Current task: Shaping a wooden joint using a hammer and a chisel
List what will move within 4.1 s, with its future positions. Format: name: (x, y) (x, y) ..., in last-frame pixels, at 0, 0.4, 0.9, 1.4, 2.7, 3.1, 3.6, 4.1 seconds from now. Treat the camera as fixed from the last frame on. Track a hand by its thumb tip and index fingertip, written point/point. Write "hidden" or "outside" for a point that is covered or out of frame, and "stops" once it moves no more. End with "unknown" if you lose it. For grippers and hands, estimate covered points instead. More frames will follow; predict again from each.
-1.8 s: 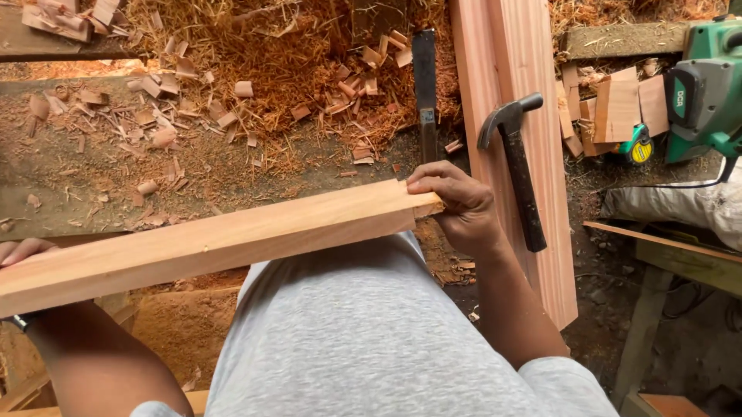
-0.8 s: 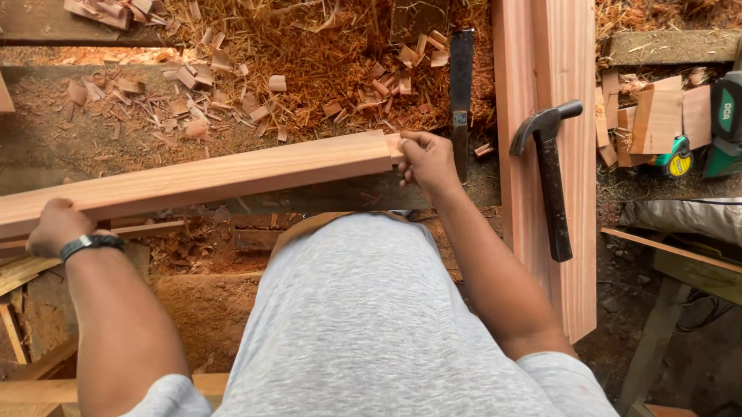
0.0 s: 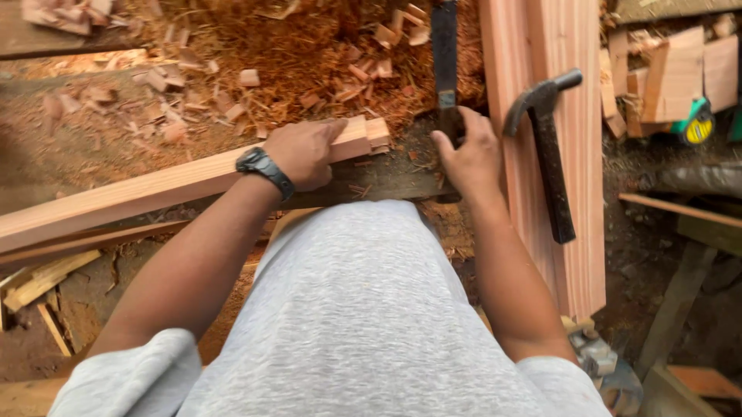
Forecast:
wooden plank with tenon: (180, 185) (199, 179) (173, 179) (146, 157) (197, 151) stops
wide steel chisel: (446, 81) (463, 81) (498, 125) (413, 257) (376, 152) (372, 143) stops
left hand: (323, 168)/(340, 137) (321, 170)/(341, 129) (322, 167)/(346, 126) (321, 164)/(343, 110) (335, 164)/(346, 125) stops
right hand: (437, 134)/(459, 109) (442, 139)/(457, 121) (467, 181)/(497, 144) (440, 322)/(440, 287) (375, 240)/(391, 208) (374, 227)/(387, 199) stops

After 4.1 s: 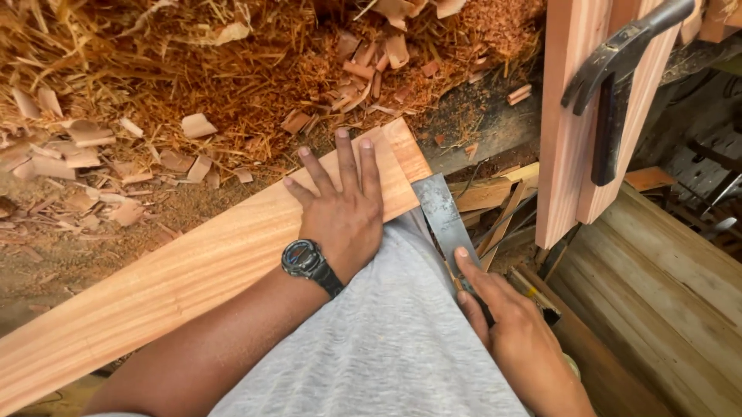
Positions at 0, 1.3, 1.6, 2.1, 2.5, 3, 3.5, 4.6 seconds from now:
wide steel chisel: (453, 240) (453, 231) (441, 208) (448, 220) (452, 228) (442, 208) stops
right hand: (460, 296)/(457, 248) (461, 287)/(456, 241) (452, 268)/(448, 224) (457, 275)/(452, 233) (458, 281)/(453, 236) (452, 265)/(447, 220) (449, 259)/(443, 213) (448, 250)/(436, 210)

